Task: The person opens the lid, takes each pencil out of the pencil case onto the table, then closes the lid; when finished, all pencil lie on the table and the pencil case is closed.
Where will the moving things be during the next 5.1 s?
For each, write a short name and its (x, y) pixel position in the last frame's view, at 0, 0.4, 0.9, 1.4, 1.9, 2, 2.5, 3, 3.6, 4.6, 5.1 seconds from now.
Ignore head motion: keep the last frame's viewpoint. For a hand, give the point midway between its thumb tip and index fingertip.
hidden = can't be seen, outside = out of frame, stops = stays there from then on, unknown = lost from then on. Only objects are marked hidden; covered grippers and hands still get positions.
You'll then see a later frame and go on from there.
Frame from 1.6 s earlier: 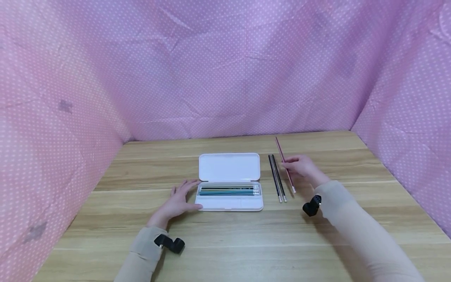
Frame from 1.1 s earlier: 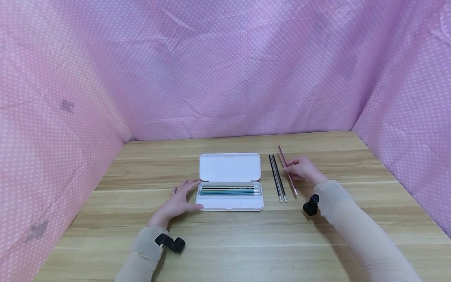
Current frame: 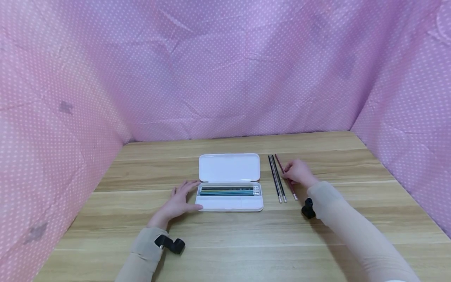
right hand: (283, 177) (283, 177) (282, 177) (281, 177) (281, 178) (281, 178) (281, 177) (275, 168) (250, 170) (231, 188) (230, 192)

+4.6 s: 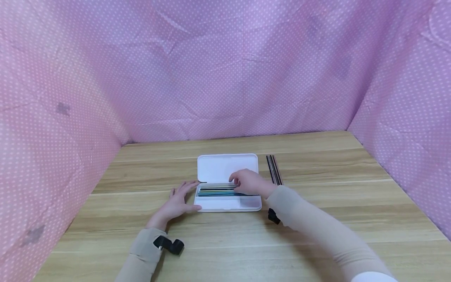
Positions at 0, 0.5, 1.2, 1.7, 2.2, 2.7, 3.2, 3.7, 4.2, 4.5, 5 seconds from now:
teal pencil: (228, 192) (228, 192) (228, 192) (228, 192) (228, 189) (226, 184) (228, 174) (236, 168) (254, 169) (267, 168) (285, 168)
right hand: (230, 188) (229, 192) (228, 195) (228, 195) (227, 192) (226, 187) (228, 179) (238, 174) (253, 174) (266, 172) (283, 172)

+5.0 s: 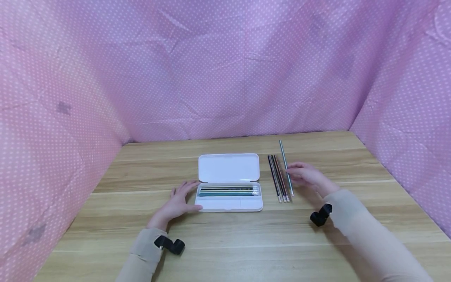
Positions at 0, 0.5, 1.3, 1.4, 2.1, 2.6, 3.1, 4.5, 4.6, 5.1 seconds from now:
teal pencil: (286, 168) (291, 175) (287, 178) stops
right hand: (285, 172) (289, 178) (287, 180) (287, 180) (285, 181) (285, 181) (286, 179) (243, 175) (239, 177) (226, 183)

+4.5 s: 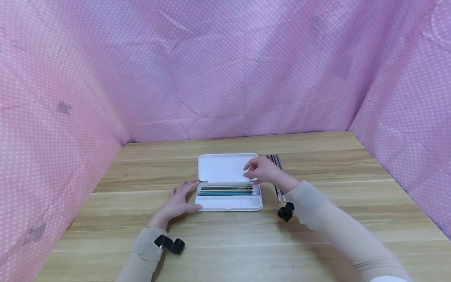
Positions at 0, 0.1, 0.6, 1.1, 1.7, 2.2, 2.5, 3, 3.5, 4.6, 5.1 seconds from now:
teal pencil: (228, 193) (228, 193) (228, 193) (228, 193) (228, 193) (229, 193) (229, 193) (230, 191) (228, 189) (229, 181) (237, 181)
right hand: (243, 175) (239, 176) (226, 182) (226, 188) (226, 193) (227, 192) (227, 194) (228, 194) (225, 191) (227, 182) (236, 183)

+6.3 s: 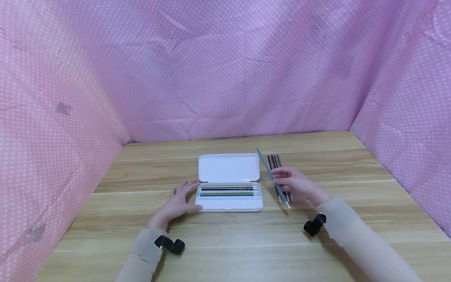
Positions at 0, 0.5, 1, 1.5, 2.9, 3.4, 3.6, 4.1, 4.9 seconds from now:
teal pencil: (273, 179) (289, 171) (295, 175) (293, 176) (288, 180) stops
right hand: (272, 178) (287, 172) (292, 176) (291, 177) (289, 178) (289, 178) (289, 178) (289, 178) (270, 174)

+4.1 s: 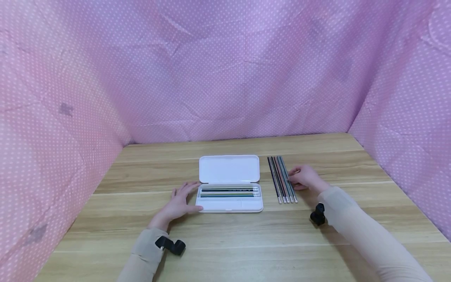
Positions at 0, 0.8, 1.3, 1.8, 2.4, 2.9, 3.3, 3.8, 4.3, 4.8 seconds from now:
right hand: (289, 179) (270, 175) (252, 181) (238, 186) (228, 188) (227, 191) (228, 193) stops

